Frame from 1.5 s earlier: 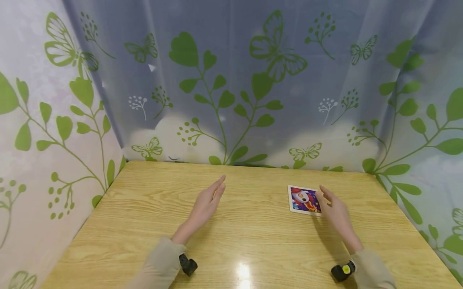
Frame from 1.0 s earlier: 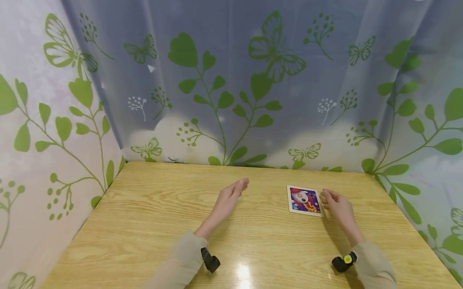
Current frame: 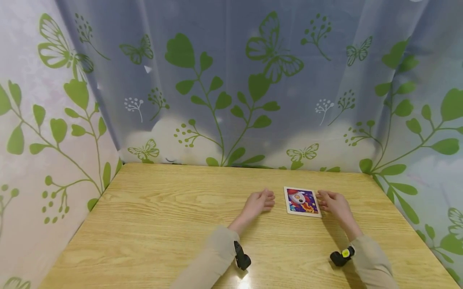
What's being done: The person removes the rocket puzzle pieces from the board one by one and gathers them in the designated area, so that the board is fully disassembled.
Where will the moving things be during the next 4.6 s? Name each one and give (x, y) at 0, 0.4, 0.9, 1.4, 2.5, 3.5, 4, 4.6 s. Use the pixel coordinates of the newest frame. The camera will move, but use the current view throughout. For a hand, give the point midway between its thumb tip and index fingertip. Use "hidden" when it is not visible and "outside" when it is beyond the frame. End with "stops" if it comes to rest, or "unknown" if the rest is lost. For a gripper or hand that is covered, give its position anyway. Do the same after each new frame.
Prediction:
square wooden puzzle board: (302, 202) (299, 203) (295, 205) (293, 206) (285, 208) (275, 210) (271, 210) (266, 211)
purple puzzle piece: (309, 194) (306, 196) (302, 197) (300, 198) (292, 200) (283, 202) (279, 202) (275, 203)
red, white and purple puzzle piece: (301, 194) (297, 195) (294, 197) (291, 198) (283, 200) (274, 201) (270, 202) (266, 202)
red puzzle piece: (292, 193) (288, 194) (284, 195) (282, 196) (274, 197) (265, 200) (261, 200) (257, 201)
left hand: (269, 189) (273, 194) (273, 196) (271, 196) (263, 198) (253, 200) (249, 201) (246, 201)
right hand: (316, 189) (312, 189) (307, 191) (308, 193) (300, 196) (291, 198) (287, 198) (283, 199)

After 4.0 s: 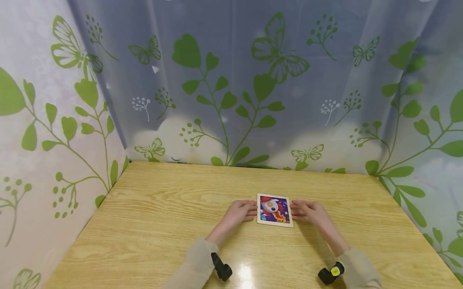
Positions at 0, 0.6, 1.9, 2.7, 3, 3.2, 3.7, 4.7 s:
square wooden puzzle board: (275, 210) (270, 211) (261, 214) (254, 217) (252, 218) stops
purple puzzle piece: (284, 202) (279, 203) (271, 205) (264, 208) (262, 208) stops
red, white and purple puzzle piece: (274, 201) (270, 202) (261, 205) (254, 207) (252, 208) stops
red puzzle piece: (265, 200) (261, 201) (252, 203) (245, 207) (243, 207) stops
left hand: (253, 200) (250, 201) (240, 204) (233, 207) (230, 208) (229, 208) (229, 209) (235, 204)
right hand: (291, 199) (288, 199) (279, 201) (272, 202) (271, 204) (269, 204) (269, 206) (272, 201)

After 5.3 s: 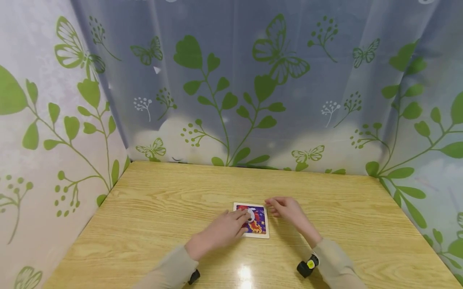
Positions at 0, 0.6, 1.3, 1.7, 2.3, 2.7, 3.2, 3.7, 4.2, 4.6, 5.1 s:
purple puzzle piece: (260, 211) (260, 211) (260, 211) (260, 210) (260, 210) (259, 208) (262, 206) (283, 199) (304, 201) (317, 202) (321, 206)
right hand: (266, 198) (264, 200) (265, 199) (265, 197) (261, 198) (258, 200) (263, 198) (283, 191) (303, 192) (314, 194) (319, 200)

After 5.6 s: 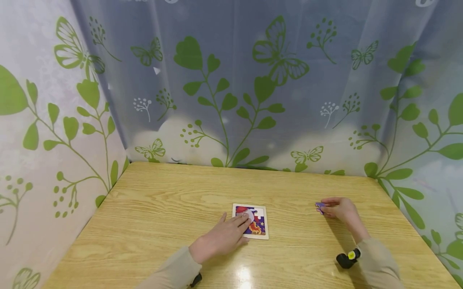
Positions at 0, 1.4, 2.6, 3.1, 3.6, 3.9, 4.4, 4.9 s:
red, white and purple puzzle piece: (250, 211) (250, 211) (250, 211) (250, 211) (249, 209) (249, 209) (256, 201) (268, 200)
right hand: (317, 203) (298, 188) (259, 200) (255, 202) (252, 203) (252, 203) (258, 195) (269, 193)

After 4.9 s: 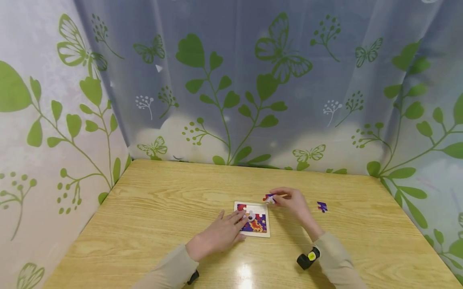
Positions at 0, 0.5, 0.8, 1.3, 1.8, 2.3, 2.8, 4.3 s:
red, white and purple puzzle piece: (269, 198) (282, 198) (291, 196) (301, 200) (302, 203) stops
right hand: (271, 192) (282, 191) (290, 191) (299, 196) (301, 199) (300, 199) (300, 189) (258, 194)

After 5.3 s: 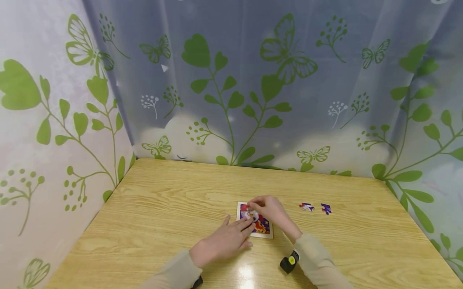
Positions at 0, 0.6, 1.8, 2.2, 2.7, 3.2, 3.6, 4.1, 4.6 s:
red puzzle piece: (245, 208) (245, 208) (256, 200) (268, 197) (284, 196) (286, 204) stops
right hand: (248, 201) (248, 200) (257, 193) (269, 189) (284, 189) (285, 199) (285, 198) (287, 192) (283, 194)

